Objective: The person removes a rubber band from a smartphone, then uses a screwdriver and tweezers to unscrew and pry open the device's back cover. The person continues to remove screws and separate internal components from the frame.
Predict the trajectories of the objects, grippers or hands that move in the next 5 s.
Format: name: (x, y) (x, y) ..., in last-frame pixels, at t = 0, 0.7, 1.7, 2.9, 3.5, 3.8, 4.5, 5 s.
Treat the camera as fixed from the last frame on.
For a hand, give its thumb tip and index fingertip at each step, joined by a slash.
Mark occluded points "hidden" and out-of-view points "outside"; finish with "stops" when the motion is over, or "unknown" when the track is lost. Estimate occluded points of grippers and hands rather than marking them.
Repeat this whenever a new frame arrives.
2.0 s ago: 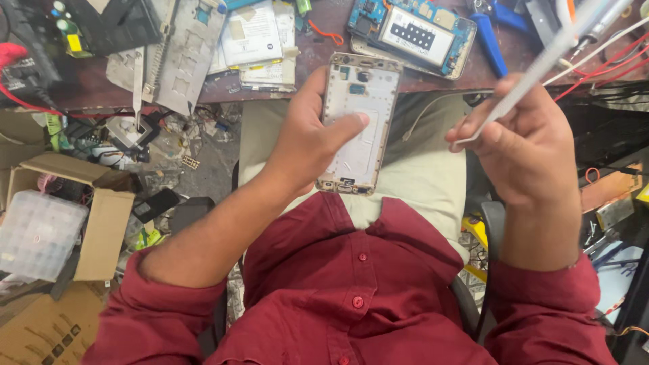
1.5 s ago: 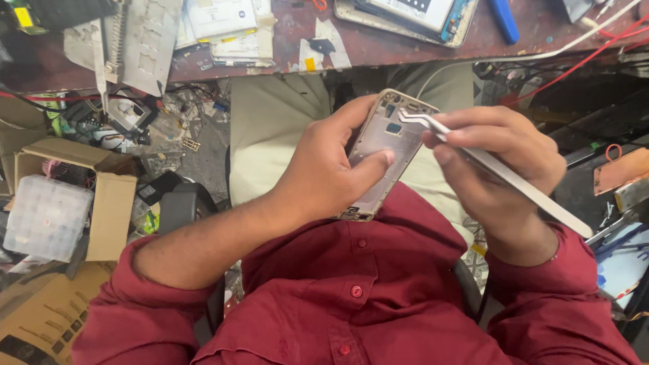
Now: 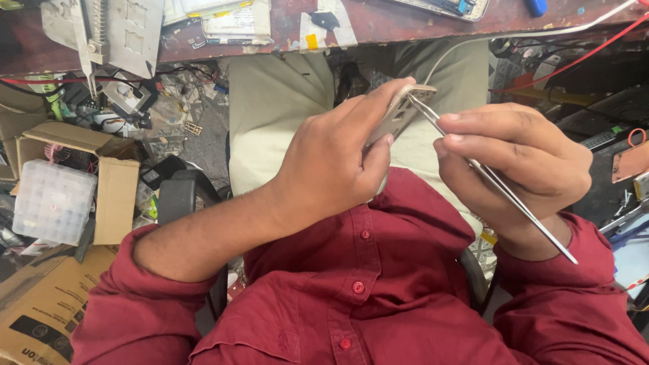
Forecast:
gold smartphone back housing: (388, 132) (385, 157) (388, 155) (377, 164) (370, 169) (371, 170) (377, 160) (376, 163)
bent-tip metal tweezers: (492, 177) (488, 178) (520, 164) (492, 187) (462, 188) (474, 188) (525, 162) (520, 164)
left hand: (386, 140)/(406, 76) (388, 159)/(411, 97) (393, 156)/(412, 95) (391, 167)/(414, 104) (390, 174)/(417, 118) (390, 175)/(421, 124) (388, 165)/(415, 108) (387, 169)/(417, 111)
right hand: (439, 140)/(453, 134) (440, 141)/(449, 137) (452, 133)/(477, 120) (438, 140)/(452, 138) (433, 153)/(428, 150) (432, 148)/(443, 148) (459, 130)/(486, 123) (454, 130)/(482, 124)

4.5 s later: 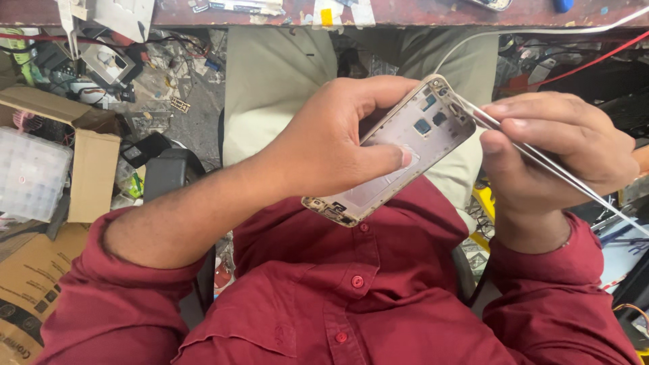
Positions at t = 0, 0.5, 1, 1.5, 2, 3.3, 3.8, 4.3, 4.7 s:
gold smartphone back housing: (391, 152) (390, 155) (389, 149) (376, 154) (389, 134) (345, 116) (334, 97) (335, 99) (345, 99)
bent-tip metal tweezers: (548, 164) (542, 165) (548, 162) (546, 164) (551, 159) outside outside stops
blue precision screwdriver: hidden hidden hidden hidden hidden hidden hidden outside (467, 102)
left hand: (403, 158)/(437, 98) (402, 162)/(439, 102) (394, 151)/(432, 95) (385, 150)/(425, 111) (393, 136)/(415, 79) (296, 43)/(380, 74) (286, 24)/(367, 48) (278, 25)/(369, 47) (283, 42)/(374, 43)
right hand: (479, 126)/(507, 121) (473, 126)/(504, 121) (472, 120)/(495, 115) (468, 127)/(485, 122) (467, 130)/(505, 106) outside unknown

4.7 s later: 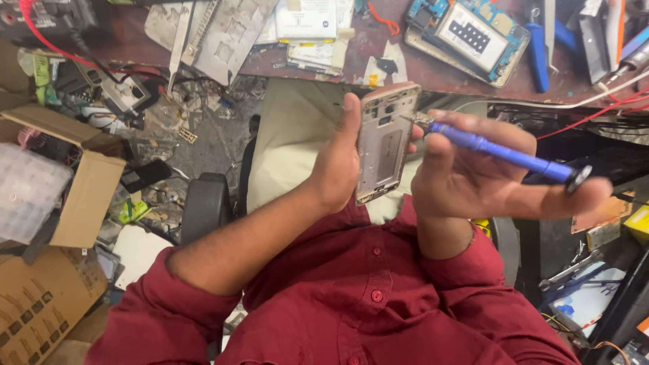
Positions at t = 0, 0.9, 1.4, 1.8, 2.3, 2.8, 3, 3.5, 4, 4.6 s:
blue precision screwdriver: (497, 150) (455, 172) (455, 169) (464, 159) (459, 159) (456, 151) (455, 147) (518, 151) (504, 140) (508, 131)
left hand: (344, 96)/(409, 102) (360, 107)/(417, 102) (362, 108)/(417, 103) (361, 108)/(415, 101) (359, 106)/(415, 101) (356, 103)/(413, 100) (355, 101)/(414, 97) (347, 97)/(414, 101) (347, 100)/(415, 101) (350, 102)/(414, 102)
right hand: (433, 131)/(597, 178) (407, 150)/(527, 217) (409, 149)/(529, 216) (454, 162)/(581, 215) (477, 177)/(589, 208) (464, 165)/(578, 197) (461, 159)/(577, 182) (519, 160)/(623, 194) (506, 152)/(600, 182) (516, 141)/(622, 161)

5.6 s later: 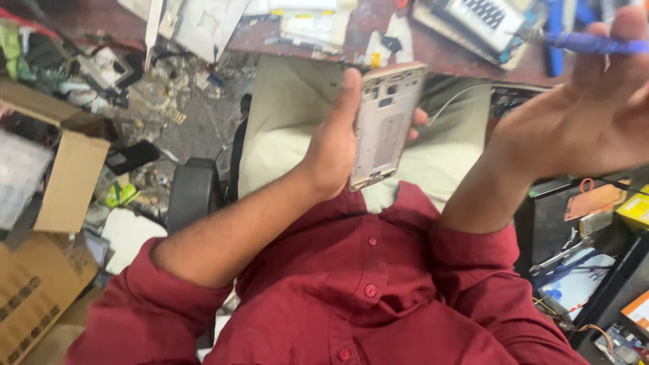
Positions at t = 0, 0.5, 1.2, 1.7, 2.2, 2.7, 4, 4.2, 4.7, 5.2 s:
gold smartphone back housing: (385, 126) (373, 122) (383, 129) (379, 123) (376, 137) (382, 139) (376, 130) (371, 128) (372, 126) (346, 118)
bent-tip metal tweezers: (570, 13) hidden hidden (568, 108) (483, 198) (494, 199) (428, 172) (414, 167) (445, 162) (478, 109)
left hand: (344, 74)/(413, 81) (337, 65)/(403, 79) (333, 62)/(415, 77) (320, 70)/(411, 86) (307, 128)/(405, 88) (317, 139)/(411, 93) (319, 134)/(396, 86) (315, 131)/(391, 80) (305, 116)/(385, 81) (288, 72)/(363, 57)

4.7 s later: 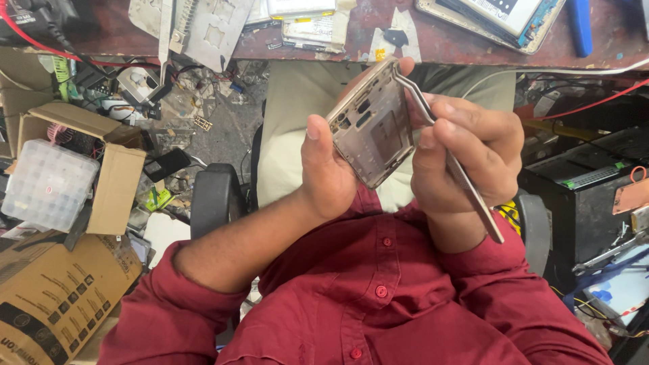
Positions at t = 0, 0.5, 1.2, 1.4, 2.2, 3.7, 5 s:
gold smartphone back housing: (374, 124) (352, 117) (343, 103) (348, 102) (370, 108) (374, 106) (365, 76)
bent-tip metal tweezers: (451, 157) (488, 99) outside (488, 40) (431, 172) (449, 179) (441, 187)
left hand: (303, 118)/(387, 77) (292, 76)/(366, 54) (279, 68)/(355, 38) (280, 64)/(369, 43) (314, 78)/(394, 75) (332, 94)/(390, 75) (335, 91)/(370, 46)
right hand: (423, 129)/(437, 124) (442, 53)/(449, 49) outside (435, 12)/(454, 3) (376, 135)/(393, 130) (389, 141)/(398, 140) (387, 143)/(404, 149)

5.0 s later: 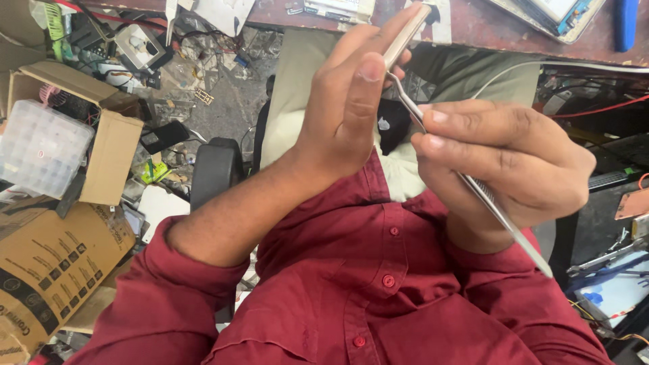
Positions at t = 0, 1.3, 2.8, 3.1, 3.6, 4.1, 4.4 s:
gold smartphone back housing: (399, 51) (396, 71) (371, 78) (370, 75) stops
bent-tip metal tweezers: (472, 180) (480, 136) (512, 31) (505, 16) (516, 13) (513, 18) (524, 31)
left hand: (366, 65)/(405, 18) (355, 45)/(414, 53) (317, 13)/(398, 30) (316, 13)/(395, 31) (311, 10)/(394, 19) (305, 9)/(390, 17) (302, 5)/(398, 23)
right hand: (414, 129)/(435, 136) (419, 111)/(446, 105) outside outside outside outside outside

